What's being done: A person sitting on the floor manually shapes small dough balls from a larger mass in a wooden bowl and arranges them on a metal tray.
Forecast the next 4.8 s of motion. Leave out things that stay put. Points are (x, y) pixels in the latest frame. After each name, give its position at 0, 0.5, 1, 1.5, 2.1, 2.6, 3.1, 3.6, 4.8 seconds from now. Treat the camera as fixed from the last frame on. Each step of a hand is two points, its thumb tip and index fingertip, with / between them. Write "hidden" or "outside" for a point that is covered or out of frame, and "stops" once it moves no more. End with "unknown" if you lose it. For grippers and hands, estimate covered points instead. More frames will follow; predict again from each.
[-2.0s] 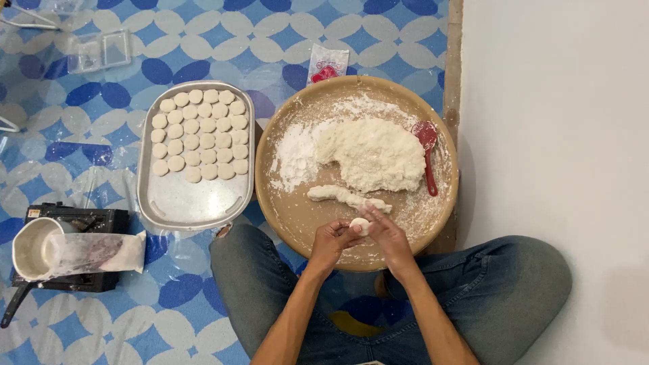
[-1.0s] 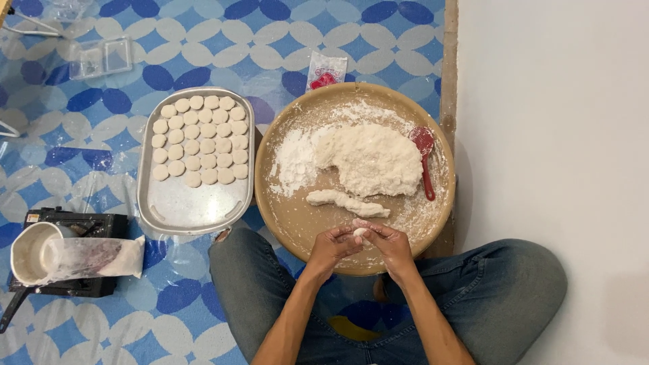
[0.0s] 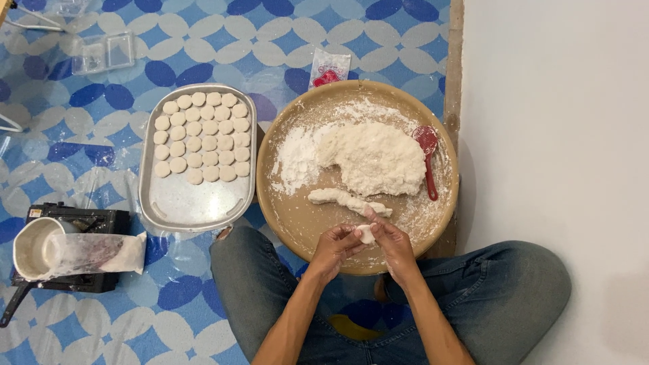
small round dough disc: (366, 233) (363, 226) (365, 232) (361, 231) (369, 230) (364, 228) (351, 232) (355, 234) (364, 228)
left hand: (361, 231)/(359, 232) (358, 230)/(357, 225) (360, 235)/(358, 235) (357, 230)/(356, 227) (363, 237)/(358, 230) (357, 232)/(347, 221) (356, 228)/(356, 220) (346, 215)/(361, 214) (366, 241)/(359, 231)
right hand: (372, 223)/(368, 215) (366, 230)/(367, 221) (368, 228)/(369, 217) (362, 231)/(366, 213) (367, 224)/(366, 214) (369, 225)/(369, 213) (384, 217)/(378, 205) (361, 233)/(364, 214) (365, 229)/(368, 214)

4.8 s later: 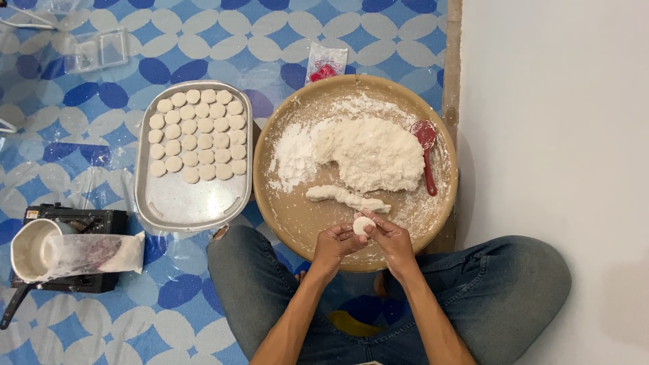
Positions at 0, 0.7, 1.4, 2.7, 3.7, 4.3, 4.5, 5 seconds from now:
left hand: (365, 240)/(358, 229) (369, 240)/(357, 232) (350, 224)/(357, 225) (355, 231)/(354, 227) (356, 230)/(349, 219) (357, 229)/(343, 213) (353, 227)/(341, 216) (359, 235)/(351, 218)
right hand: (364, 228)/(367, 213) (374, 217)/(354, 219) (407, 210)/(358, 209) (356, 228)/(359, 214) (361, 228)/(363, 219) (364, 227)/(362, 216) stops

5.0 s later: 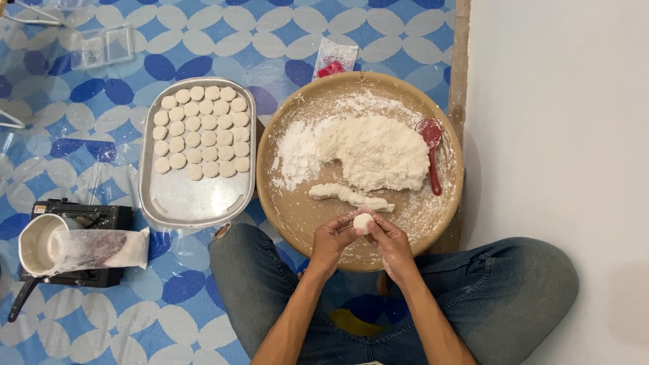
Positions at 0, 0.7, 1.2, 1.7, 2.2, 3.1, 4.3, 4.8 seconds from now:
small round dough disc: (363, 223) (372, 216) (371, 214) (363, 209) (350, 220) hidden (311, 180) (183, 147)
left hand: (363, 233)/(356, 215) (337, 209)/(338, 207) (327, 176)/(302, 165) (381, 244)/(375, 215) (338, 212)/(353, 222) (373, 245)/(368, 218) (317, 183)/(314, 176) (193, 148)/(190, 147)
right hand: (369, 221)/(366, 212) (386, 211)/(377, 207) (401, 204)/(377, 203) (399, 209)/(368, 208) (350, 228)/(351, 201) (406, 197)/(360, 193) (321, 183)/(322, 164) (200, 166)/(196, 132)

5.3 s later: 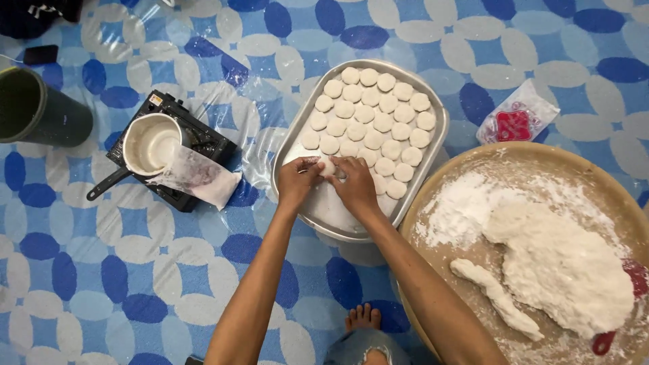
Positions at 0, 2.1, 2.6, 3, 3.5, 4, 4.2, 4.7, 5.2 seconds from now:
small round dough disc: (326, 166) (307, 174) stops
long dough roll: (497, 296) (497, 296) (473, 274) (483, 274) (482, 276) (500, 291) (514, 303) stops
small dough lump: hidden hidden hidden (511, 304) (529, 318) (577, 325) (580, 322) (553, 316) (534, 312)
left hand: (323, 165)/(316, 160) (466, 294)/(469, 277) (477, 296)/(487, 294) (482, 296)/(498, 283) (486, 293)/(487, 287) (495, 303)/(501, 282) (527, 320)/(533, 283) (549, 312)/(547, 305) (548, 318)/(530, 299)

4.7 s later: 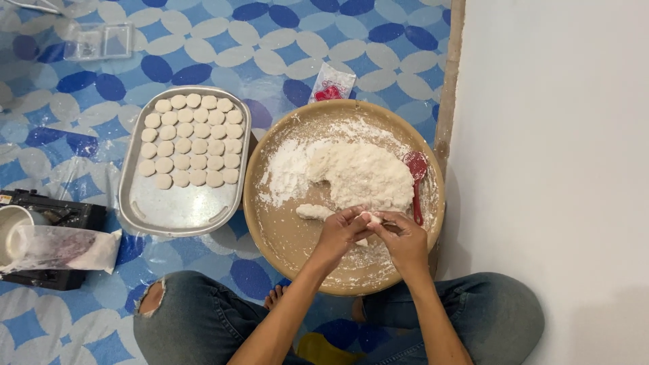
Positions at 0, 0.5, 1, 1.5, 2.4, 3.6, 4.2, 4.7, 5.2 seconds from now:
long dough roll: (323, 213) (323, 213) (323, 213) (347, 233) (319, 217) stops
small dough lump: (371, 218) (359, 221) (348, 211) (333, 219) (350, 236) (356, 257) (325, 265) (350, 245) (375, 227)
left hand: (366, 216)/(368, 213) (366, 220)/(360, 215) (349, 209)/(347, 203) (337, 202)/(345, 205) (325, 205)/(355, 211) (324, 218)/(370, 206) (298, 210)/(339, 197) (304, 213)/(354, 207) (363, 224)/(372, 218)
right hand: (369, 227)/(376, 216) (363, 238)/(367, 220) (396, 226)/(402, 219) (371, 253)/(369, 248) (345, 244)/(351, 226) (346, 227)/(369, 187) (324, 251)/(335, 206) (339, 206)/(367, 171) (391, 188)/(402, 154)

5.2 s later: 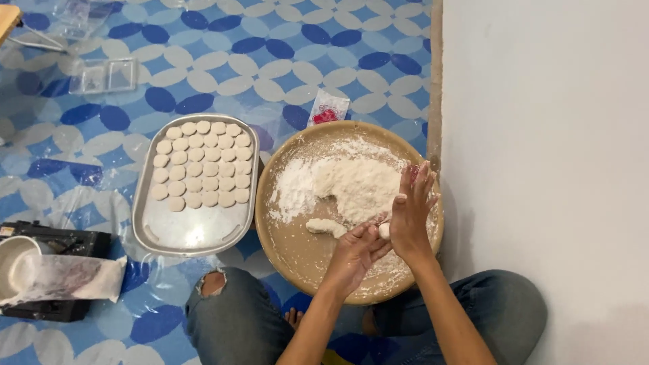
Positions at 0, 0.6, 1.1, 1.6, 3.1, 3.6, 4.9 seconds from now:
long dough roll: (330, 226) (330, 226) (330, 226) (350, 243) (345, 234) (348, 233) (343, 244)
left hand: (372, 230)/(380, 225) (379, 233)/(376, 224) (371, 234)/(367, 225) (333, 218)/(338, 211) (330, 224)/(320, 219) (323, 228)/(318, 220) (326, 248)/(323, 223)
right hand: (400, 193)/(407, 164) (383, 242)/(386, 224) (396, 237)/(401, 231) (369, 257)/(370, 253) (369, 253)/(372, 241) (378, 248)/(379, 235) (367, 247)/(370, 248)

